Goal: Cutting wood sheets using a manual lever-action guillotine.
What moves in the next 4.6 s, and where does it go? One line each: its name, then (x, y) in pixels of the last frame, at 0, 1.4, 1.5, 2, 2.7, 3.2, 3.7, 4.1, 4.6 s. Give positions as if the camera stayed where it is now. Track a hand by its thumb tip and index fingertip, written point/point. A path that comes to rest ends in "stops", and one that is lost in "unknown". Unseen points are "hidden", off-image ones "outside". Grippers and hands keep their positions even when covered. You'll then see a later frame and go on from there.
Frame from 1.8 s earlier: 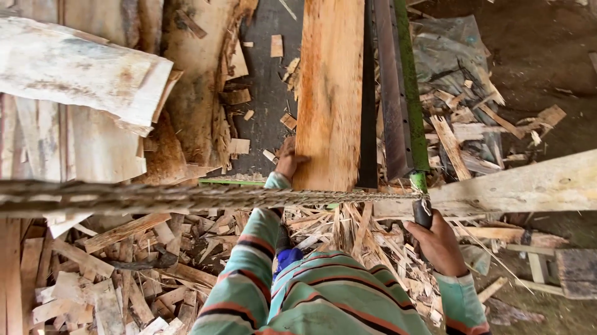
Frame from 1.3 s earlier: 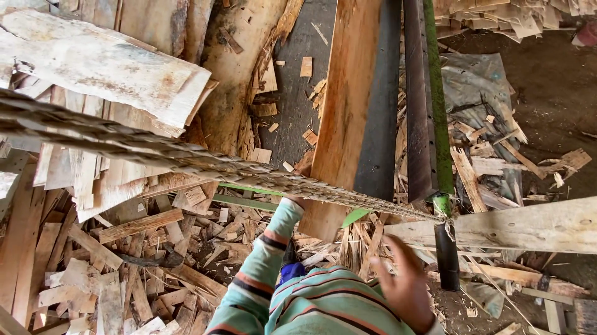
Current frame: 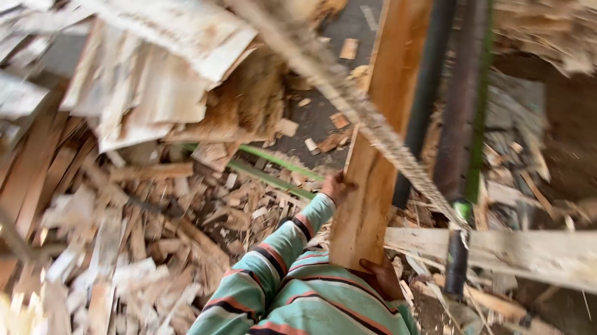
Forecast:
orange-tan trimmed wood veneer sheet: (381, 140) outside stops
large mottled split wood veneer sheet: (177, 23) (177, 23) (177, 23) (168, 11) outside (146, 49) (129, 51) (101, 45) (187, 55)
left hand: (355, 187)/(351, 180) (163, 175)/(172, 171) (187, 164)/(196, 161) (197, 162)/(206, 159) (179, 90)/(202, 90) (186, 107)/(186, 108) (190, 108)/(193, 107) (158, 68)/(153, 60) (183, 101)/(189, 98)
right hand: (362, 260)/(365, 243) (195, 185)/(195, 176) (217, 147)/(221, 141) (257, 66)/(270, 61) (211, 47)/(222, 39) (199, 121)/(215, 106) (171, 135)/(179, 101) (183, 107)/(183, 86) (271, 86)/(273, 82)

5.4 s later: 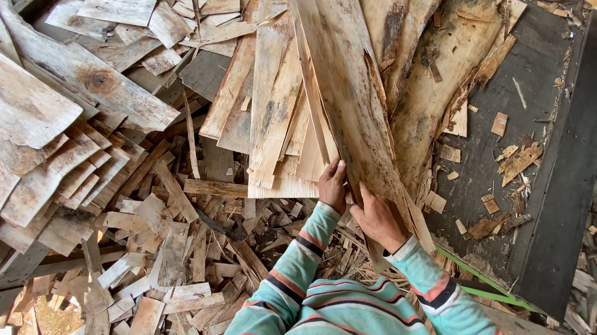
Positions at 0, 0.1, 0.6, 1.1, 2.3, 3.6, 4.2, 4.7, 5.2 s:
large mottled split wood veneer sheet: (359, 107) (356, 108) (359, 122) (361, 115) (382, 134) (394, 135) (416, 134) (406, 146) (514, 205)
left hand: (341, 162)/(342, 156) (345, 161)/(344, 152) (341, 160)/(340, 152) (340, 160)/(338, 152) (294, 170)/(287, 153) (327, 167)/(312, 139) (360, 137)/(344, 115) (351, 148)/(332, 124) (393, 228)/(376, 198)
right hand: (353, 205)/(364, 181) (357, 203)/(365, 181) (355, 202)/(373, 177) (377, 200)/(381, 178) (436, 231)/(443, 225) (428, 232)/(443, 215) (477, 238)/(496, 230) (453, 240)/(454, 225) (569, 301)/(572, 285)

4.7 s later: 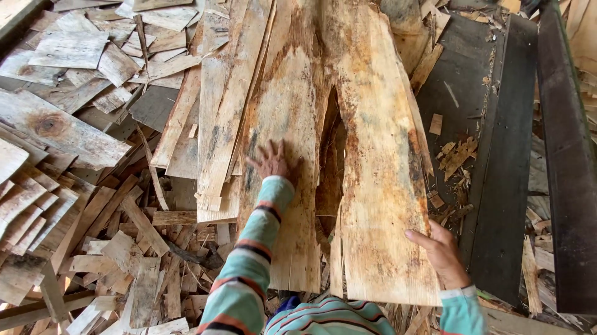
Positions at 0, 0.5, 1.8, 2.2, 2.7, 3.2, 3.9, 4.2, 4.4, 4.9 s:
green guillotine blade lever with black handle: (571, 167) (571, 167) (571, 167) (571, 167) (571, 167) (571, 167) outside outside outside outside
large mottled split wood veneer sheet: (345, 149) (435, 186) (440, 203) (471, 171) (518, 210) (506, 206) (500, 218) (490, 221) (498, 218) (474, 210)
left hand: (302, 159)/(281, 139) (354, 232)/(335, 204) (375, 244)/(365, 236) (400, 235)/(393, 228) (450, 310)/(447, 283) (438, 302)/(440, 272) (439, 330)/(438, 300) (438, 323)/(437, 298) (447, 331)/(446, 304) (404, 303)/(406, 292)
right hand: (408, 235)/(410, 220) (510, 278)/(516, 262) (469, 332)/(465, 328) outside unknown

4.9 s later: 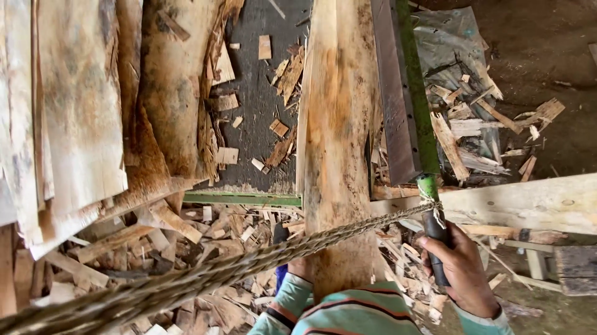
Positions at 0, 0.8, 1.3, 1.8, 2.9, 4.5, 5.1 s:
green guillotine blade lever with black handle: (404, 93) (390, 90) (365, 114) (375, 108) (410, 105) (413, 107) (412, 110)
large mottled split wood veneer sheet: (340, 130) (329, 119) (325, 125) (332, 103) (327, 122) (349, 117) (349, 120)
left hand: (301, 242)/(307, 231) (315, 213)/(313, 205) (316, 207)/(312, 191) (318, 159)/(314, 145) (307, 201)/(303, 191) (312, 182)/(319, 181) (336, 189)/(333, 182)
right hand: (424, 239)/(426, 227) (413, 239)/(418, 230) (374, 247)/(382, 234) (381, 242)/(395, 227) (389, 244)/(382, 238) (427, 252)/(436, 227) (431, 246)/(437, 225)

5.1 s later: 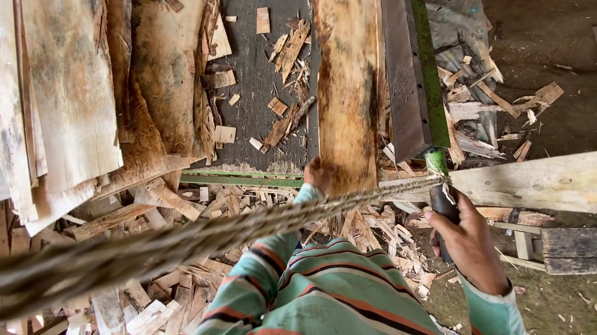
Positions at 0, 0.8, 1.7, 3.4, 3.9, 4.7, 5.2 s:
green guillotine blade lever with black handle: (413, 79) (394, 96) (408, 90) stops
large mottled split wood veneer sheet: (348, 93) (353, 95) (328, 92) (300, 84) (304, 83) (175, 165) (202, 160)
left hand: (334, 164)/(331, 157) (326, 144)/(328, 137) (306, 163)/(306, 155) (258, 186)/(251, 181) (296, 212)/(313, 212) (147, 248)/(159, 227) (192, 192)/(199, 186)
right hand: (427, 215)/(433, 195) (388, 215)/(402, 203) (434, 207)/(430, 204) unknown

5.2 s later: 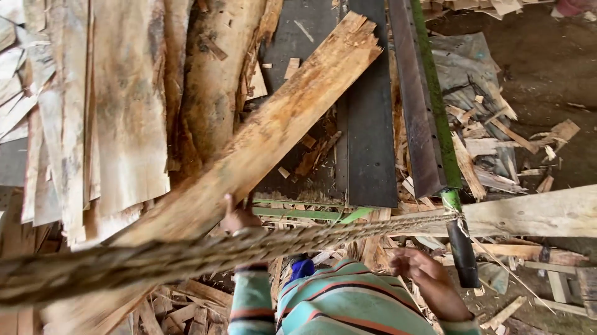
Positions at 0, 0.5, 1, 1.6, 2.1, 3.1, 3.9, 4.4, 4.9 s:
green guillotine blade lever with black handle: (423, 102) (427, 102) (423, 116) (420, 119) (440, 113) (425, 95) (418, 88) (407, 99) (402, 109)
large mottled split wood veneer sheet: (233, 167) (204, 144) (222, 119) (230, 121) (229, 122) (328, 109) (361, 103) stops
left hand: (224, 195)/(228, 192) (184, 161)/(188, 165) (196, 133)/(197, 131) (203, 129)/(209, 133) (201, 129)/(205, 130) (276, 41)/(275, 41) (347, 195)/(343, 196) (352, 164)/(346, 160) (356, 167)/(352, 167)
right hand: (411, 268)/(398, 255) (443, 234)/(456, 217) (427, 238)/(439, 219) (425, 240)/(439, 235) (451, 238)/(467, 225) (450, 236)/(445, 235) (431, 227)/(438, 217) (422, 226)/(431, 216) (400, 230)/(409, 222)

